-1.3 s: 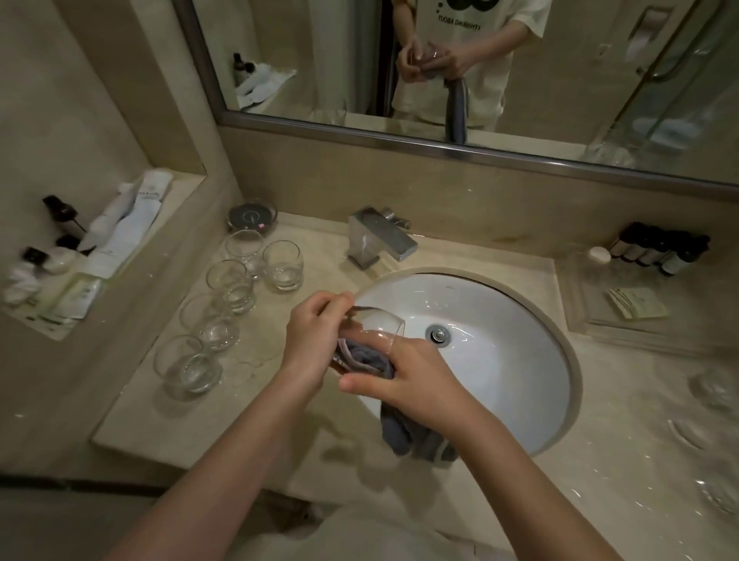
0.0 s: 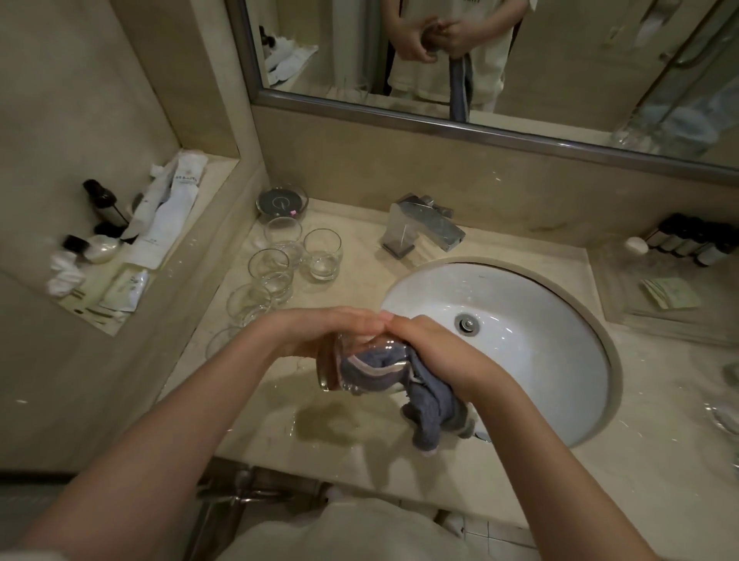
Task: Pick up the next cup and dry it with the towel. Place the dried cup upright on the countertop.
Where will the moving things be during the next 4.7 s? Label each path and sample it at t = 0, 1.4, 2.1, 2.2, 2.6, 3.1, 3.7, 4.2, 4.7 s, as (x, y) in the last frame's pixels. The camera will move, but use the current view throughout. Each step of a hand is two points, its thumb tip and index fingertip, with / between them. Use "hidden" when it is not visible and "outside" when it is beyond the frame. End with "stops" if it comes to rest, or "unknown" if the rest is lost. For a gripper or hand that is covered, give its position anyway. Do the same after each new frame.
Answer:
blue-grey towel: (425, 393) (402, 379) (406, 382) (406, 381) (406, 382) (417, 385) (548, 457) (623, 481) (648, 478)
clear glass cup: (363, 362) (315, 297) (314, 292) (314, 290) (311, 285) (313, 285) (339, 293) stops
clear glass cup: (726, 416) (726, 416) (726, 416) (726, 416) (726, 416) (726, 416) (726, 416) (726, 416) (736, 404)
left hand: (387, 339)/(398, 340) (326, 314)/(317, 268) (324, 311)/(311, 267) (324, 308)/(309, 264) (321, 303)/(306, 258) (339, 286)/(325, 257) (641, 364)/(631, 344) outside outside
right hand: (376, 313)/(366, 355) (404, 318)/(381, 330) (407, 323)/(387, 328) (408, 323)/(387, 328) (406, 324)/(387, 329) (427, 327)/(407, 331) (625, 413)/(594, 405) (657, 431)/(638, 439) (668, 425)/(667, 433)

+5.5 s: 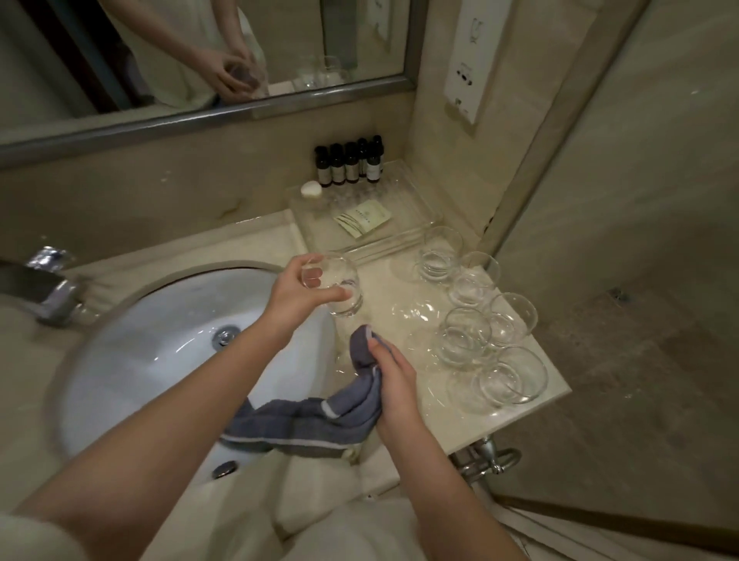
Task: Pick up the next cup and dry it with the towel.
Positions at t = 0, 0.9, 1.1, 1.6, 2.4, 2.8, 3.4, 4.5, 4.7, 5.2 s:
blue-grey towel: (329, 414) (124, 407) (147, 410) (199, 406) (199, 408) (212, 406) (220, 399) (191, 448) (196, 440) (194, 442)
clear glass cup: (334, 285) (154, 347) (141, 351) (159, 358) (171, 356) (165, 362) (171, 357) (185, 340) stops
left hand: (354, 294)/(326, 258) (110, 317)/(155, 312) (81, 323)/(149, 325) (142, 336)/(141, 321) (88, 319)/(153, 315) (137, 361)/(135, 310) (108, 354)/(161, 336) (137, 284)/(154, 302) (159, 289)/(164, 310) (152, 291)/(159, 306)
right hand: (366, 341)/(361, 337) (110, 324)/(126, 269) (136, 305)/(158, 269) (205, 307)/(206, 290) (199, 309)/(207, 276) (207, 300)/(225, 282) (216, 296)/(232, 270) (122, 420)/(127, 352) (147, 421)/(162, 332) (148, 448)/(128, 355)

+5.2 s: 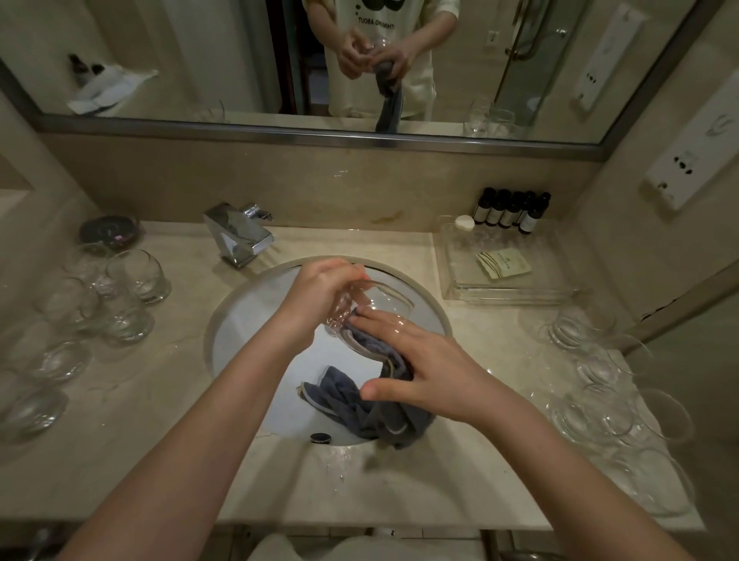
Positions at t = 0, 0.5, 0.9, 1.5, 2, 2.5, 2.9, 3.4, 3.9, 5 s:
blue-grey towel: (375, 403) (394, 415) (389, 414) (393, 415) (395, 422) (375, 422) (389, 429) (373, 417) (268, 410) (166, 385)
clear glass cup: (372, 313) (384, 338) (382, 338) (362, 352) (364, 363) (362, 362) (366, 367) (336, 374) (212, 401) (112, 362)
left hand: (366, 269)/(370, 282) (371, 294)/(377, 300) (379, 280)/(370, 305) (355, 320)/(345, 318) (361, 336)/(352, 331) (348, 301)/(345, 328) (347, 307)/(357, 319) (310, 340)/(319, 334) (213, 386)/(245, 379) (111, 377)/(96, 325)
right hand: (348, 390)/(341, 312) (381, 335)/(350, 338) (379, 319)/(349, 340) (389, 307)/(349, 348) (382, 323)/(360, 359) (388, 316)/(340, 346) (387, 328)/(348, 363) (344, 323)/(330, 366) (194, 330)/(205, 386) (184, 314)/(149, 328)

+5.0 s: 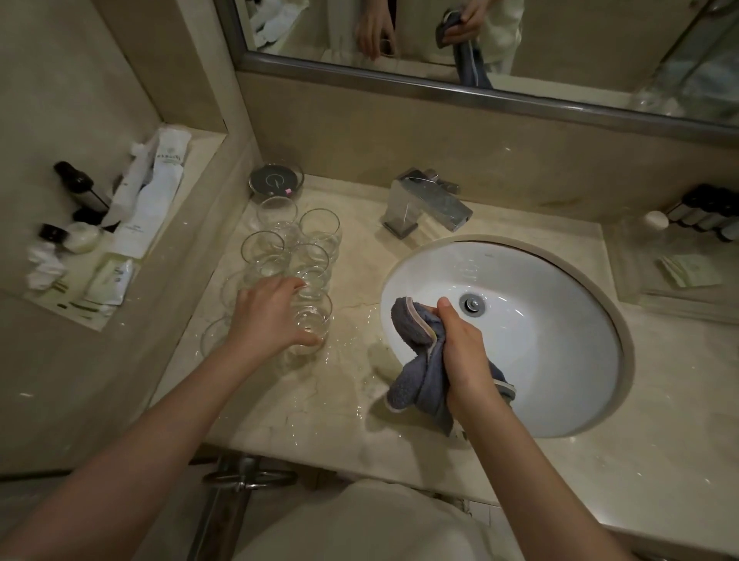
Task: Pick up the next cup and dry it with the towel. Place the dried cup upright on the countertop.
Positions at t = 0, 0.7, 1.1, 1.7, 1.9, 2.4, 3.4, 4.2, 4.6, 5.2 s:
blue-grey towel: (427, 368) (410, 368) (419, 370) (592, 431) (641, 456) (681, 470) (720, 408) (688, 367) outside (701, 365)
clear glass cup: outside outside outside outside outside outside (694, 306) (647, 317) (668, 306) (647, 311)
left hand: (324, 339)/(303, 285) (311, 338)/(291, 278) (341, 325)/(330, 277) (593, 351)/(581, 330) (707, 385)/(686, 361) outside outside/(736, 268) outside/(713, 293) outside/(701, 275) outside/(694, 298)
right hand: (438, 297)/(408, 308) (422, 303)/(392, 314) (435, 304)/(404, 315) (664, 373)/(627, 370) (731, 407)/(692, 399) (735, 425)/(716, 423) outside outside/(680, 273) outside outside/(730, 280)

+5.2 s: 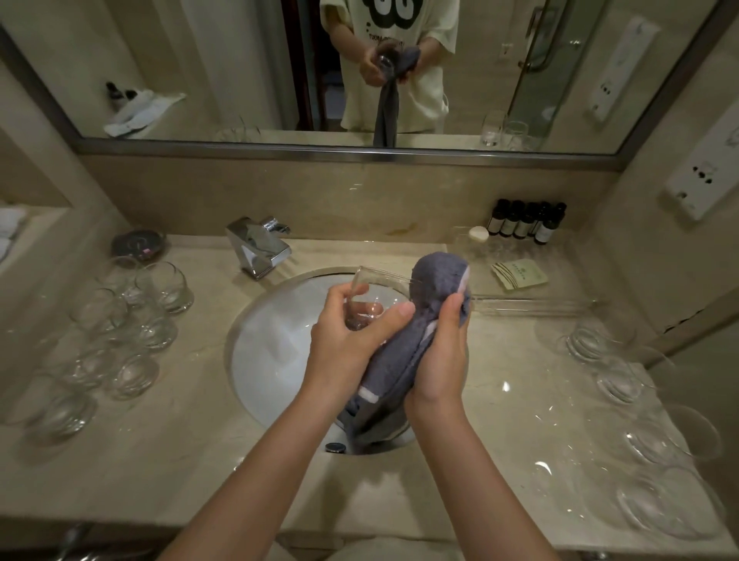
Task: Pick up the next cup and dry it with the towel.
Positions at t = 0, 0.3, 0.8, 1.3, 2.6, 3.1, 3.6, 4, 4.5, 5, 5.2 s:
blue-grey towel: (402, 347) (406, 351) (417, 339) (411, 340) (394, 385) (401, 398) (393, 404) (403, 393) (404, 397) (396, 394) (393, 388)
clear glass cup: (378, 308) (385, 302) (390, 298) (390, 294) (365, 317) (383, 328) (380, 338) (378, 333) (373, 338) (369, 340) (356, 332)
left hand: (417, 308)/(382, 289) (402, 281)/(373, 260) (425, 305)/(394, 277) (373, 277)/(380, 285) (354, 279)/(357, 300) (371, 285)/(363, 308) (374, 279)/(373, 317) (361, 269)/(369, 301) (364, 295)/(365, 307) (366, 309)/(358, 312) (339, 268)/(362, 307)
right hand: (448, 281)/(434, 271) (452, 290)/(434, 279) (466, 284)/(419, 280) (467, 269)/(464, 261) (385, 321)/(371, 321) (366, 339)/(357, 333) (373, 346)/(359, 338) (393, 307)/(365, 326) (393, 307)/(373, 341) (385, 309)/(369, 340) (383, 299)/(352, 314)

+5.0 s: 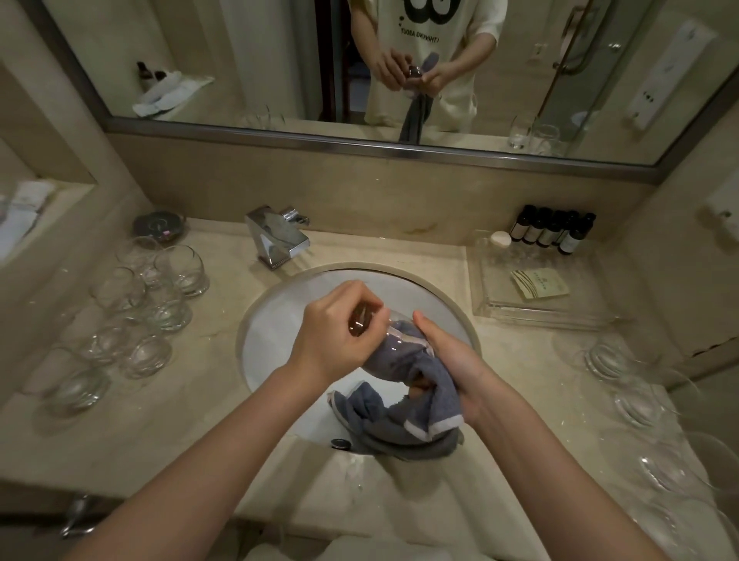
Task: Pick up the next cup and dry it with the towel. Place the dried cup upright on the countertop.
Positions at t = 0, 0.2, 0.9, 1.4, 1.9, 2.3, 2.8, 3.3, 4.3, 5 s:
blue-grey towel: (410, 399) (408, 393) (403, 396) (380, 399) (318, 401) (267, 395) (232, 379) (223, 386) (224, 391) (388, 441)
clear glass cup: (387, 341) (373, 332) (374, 334) (329, 339) (223, 358) (127, 377) (56, 377) (65, 383) (63, 389) (110, 378)
left hand: (386, 310)/(377, 312) (361, 266)/(380, 307) (360, 280)/(354, 297) (314, 293)/(319, 301) (253, 285)/(286, 323) (181, 361)/(240, 355) (112, 383)/(135, 334) (131, 394)/(94, 352) (127, 402)/(88, 346) (458, 336)/(453, 306)
right hand: (404, 311)/(386, 341) (404, 301)/(371, 314) (398, 311)/(368, 319) (350, 321)/(339, 344) (268, 332)/(262, 360) (223, 330)/(200, 358) (235, 310)/(215, 323) (226, 325)/(208, 332) (243, 328)/(215, 343) (471, 397)/(437, 385)

